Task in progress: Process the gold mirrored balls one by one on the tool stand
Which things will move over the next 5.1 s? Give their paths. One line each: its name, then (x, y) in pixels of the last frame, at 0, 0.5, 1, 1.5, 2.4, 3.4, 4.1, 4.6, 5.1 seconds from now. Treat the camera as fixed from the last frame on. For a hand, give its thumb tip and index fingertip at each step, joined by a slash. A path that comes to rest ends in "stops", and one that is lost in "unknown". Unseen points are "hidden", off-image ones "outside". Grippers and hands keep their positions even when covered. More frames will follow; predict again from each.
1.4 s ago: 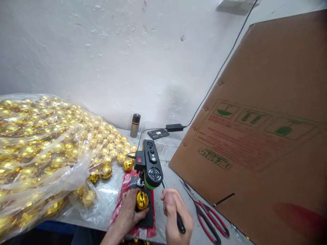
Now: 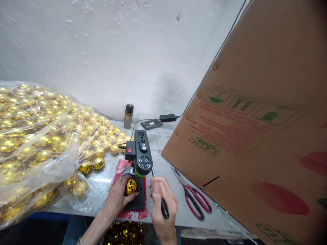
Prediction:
tool stand lever with black grip: (162, 201) (162, 202) (158, 209) (158, 210) (158, 211) (164, 199) (160, 202) (164, 195) (163, 199)
gold mirrored ball: (99, 163) (99, 163) (99, 163) (99, 163) (99, 163) (99, 163) (112, 171) (122, 177) (132, 185)
left hand: (133, 191)/(132, 178) (138, 191)/(137, 178) (139, 193)/(137, 182) (139, 193)/(137, 182) (138, 192)/(138, 183) (140, 195)/(139, 180) (101, 162)/(106, 159) (123, 171)/(124, 170) (134, 190)/(130, 176)
right hand: (156, 183)/(148, 195) (156, 184)/(149, 196) (155, 193)/(146, 203) (155, 195)/(145, 202) (156, 194)/(146, 202) (157, 182)/(149, 194) (156, 184)/(148, 195) (158, 175)/(150, 193) (157, 180)/(148, 194)

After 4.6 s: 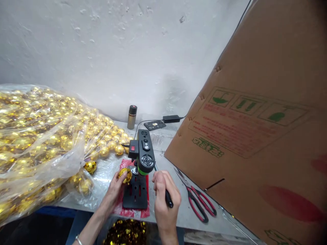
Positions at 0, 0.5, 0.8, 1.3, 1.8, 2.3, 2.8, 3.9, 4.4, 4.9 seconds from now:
tool stand lever with black grip: (166, 193) (165, 197) (165, 199) (160, 207) (160, 209) (160, 209) (160, 209) (164, 199) (165, 197) (167, 195)
gold mirrored ball: (125, 176) (135, 184) (137, 187) (138, 187) (138, 187) (138, 187) (138, 187) (130, 215) hidden hidden
gold mirrored ball: (120, 150) (120, 150) (120, 150) (120, 150) (120, 150) (120, 150) (120, 150) (120, 150) (121, 151) (126, 161)
left hand: (127, 170)/(128, 169) (137, 189)/(133, 176) (139, 193)/(136, 179) (139, 193)/(137, 182) (140, 193)/(138, 182) (140, 193)/(138, 183) (140, 193)/(138, 181) (125, 180)/(123, 170) (126, 155)/(122, 152) unknown
right hand: (161, 174)/(152, 191) (159, 179)/(151, 191) (159, 179)/(150, 191) (158, 190)/(150, 202) (157, 193)/(148, 200) (157, 193)/(147, 200) (157, 194)/(147, 199) (159, 182)/(150, 197) unknown

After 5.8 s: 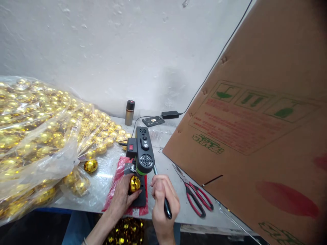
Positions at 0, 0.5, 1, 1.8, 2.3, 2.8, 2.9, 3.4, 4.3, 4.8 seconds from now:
tool stand lever with black grip: (165, 201) (159, 208) (160, 209) (159, 208) (152, 195) (163, 199) (163, 200) (168, 195) (165, 201) (160, 208)
gold mirrored ball: (134, 184) (135, 183) (135, 183) (134, 183) (134, 182) (130, 218) hidden hidden hidden hidden
gold mirrored ball: (90, 165) (90, 165) (90, 165) (90, 165) (90, 165) (90, 165) (88, 164) (119, 175) (134, 183) (135, 183)
left hand: (136, 189)/(133, 176) (137, 191)/(135, 180) (137, 190)/(135, 181) (139, 191)/(136, 179) (140, 193)/(138, 178) (108, 177)/(104, 167) (98, 166)/(94, 162) (121, 172)/(120, 169) (137, 191)/(135, 178) (137, 193)/(135, 181)
right hand: (158, 181)/(149, 193) (156, 191)/(148, 202) (157, 194)/(146, 201) (157, 194)/(146, 204) (151, 194)/(143, 203) (157, 181)/(149, 195) (156, 183)/(149, 197) (160, 175)/(152, 193) (158, 182)/(149, 193) (156, 194)/(146, 203)

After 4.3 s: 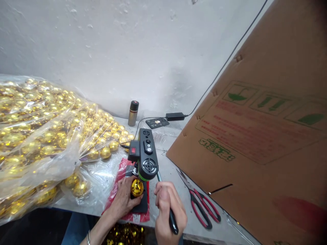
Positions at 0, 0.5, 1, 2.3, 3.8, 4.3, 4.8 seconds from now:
tool stand lever with black grip: (170, 212) (164, 218) (164, 219) (155, 212) (164, 213) stops
gold mirrored ball: (137, 187) (138, 188) (138, 188) (138, 188) (137, 211) hidden hidden
gold mirrored ball: (105, 152) (105, 152) (105, 152) (105, 152) (122, 194) (122, 187) (135, 187)
left hand: (139, 194)/(138, 180) (139, 196)/(138, 184) (139, 196)/(139, 183) (140, 195)/(140, 181) (123, 196)/(128, 180) (127, 185)/(125, 175) (137, 191)/(136, 177)
right hand: (163, 190)/(153, 201) (160, 202)/(149, 210) (159, 203)/(150, 212) (155, 203)/(147, 208) (159, 195)/(151, 205) (159, 196)/(151, 209) (159, 197)/(151, 212)

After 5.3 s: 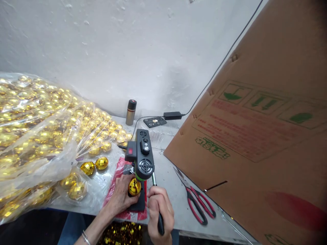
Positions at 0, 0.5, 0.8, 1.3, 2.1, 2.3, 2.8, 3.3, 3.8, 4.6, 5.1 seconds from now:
tool stand lever with black grip: (159, 215) (160, 216) (161, 216) (161, 218) (156, 214) (148, 207) (164, 209) (159, 210) (166, 203) (163, 212) (159, 218)
gold mirrored ball: (134, 186) (134, 186) (134, 186) (134, 186) (134, 185) (133, 186) (125, 208) hidden hidden hidden hidden
gold mirrored ball: (102, 163) (102, 163) (102, 163) (102, 163) (102, 163) (102, 163) (102, 163) (107, 163) (125, 184) (134, 186) (134, 187)
left hand: (136, 193)/(136, 181) (136, 195)/(137, 180) (138, 194)/(137, 182) (138, 194)/(138, 181) (139, 195)/(138, 180) (138, 195)/(139, 181) (131, 212)/(129, 184) (108, 166)/(110, 157) (129, 183)/(126, 175) (135, 192)/(135, 182) (135, 195)/(135, 181)
right hand: (156, 198)/(147, 209) (154, 200)/(145, 207) (156, 200)/(146, 209) (154, 201)/(146, 209) (154, 201)/(144, 208) (147, 201)/(141, 205) (158, 187)/(150, 198) (155, 191)/(147, 205) (160, 183)/(150, 199) (157, 192)/(148, 206) (155, 199)/(145, 208)

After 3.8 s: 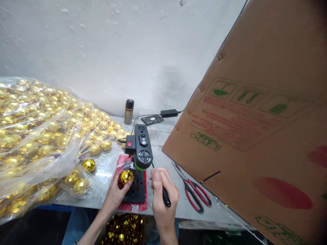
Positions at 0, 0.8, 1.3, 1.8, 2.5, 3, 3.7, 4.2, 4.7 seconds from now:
tool stand lever with black grip: (163, 189) (161, 198) (158, 205) (159, 206) (153, 203) (166, 195) (161, 198) (162, 194) (162, 197)
gold mirrored ball: (126, 178) (135, 181) (135, 181) (136, 181) (136, 181) (134, 183) hidden hidden hidden
gold mirrored ball: (89, 165) (89, 165) (89, 165) (89, 165) (89, 165) (89, 165) (92, 166) (117, 174) (133, 182)
left hand: (130, 178)/(126, 172) (136, 188)/(136, 178) (136, 190)/(136, 177) (136, 191)/(137, 177) (137, 190)/(136, 179) (135, 195)/(135, 180) (93, 159)/(89, 164) (120, 173)/(118, 166) (135, 188)/(133, 175)
right hand: (157, 172)/(150, 187) (155, 182)/(147, 194) (154, 190)/(146, 198) (154, 191)/(146, 200) (151, 193)/(143, 199) (157, 178)/(149, 190) (154, 181)/(148, 194) (156, 176)/(148, 188) (156, 178)/(148, 189)

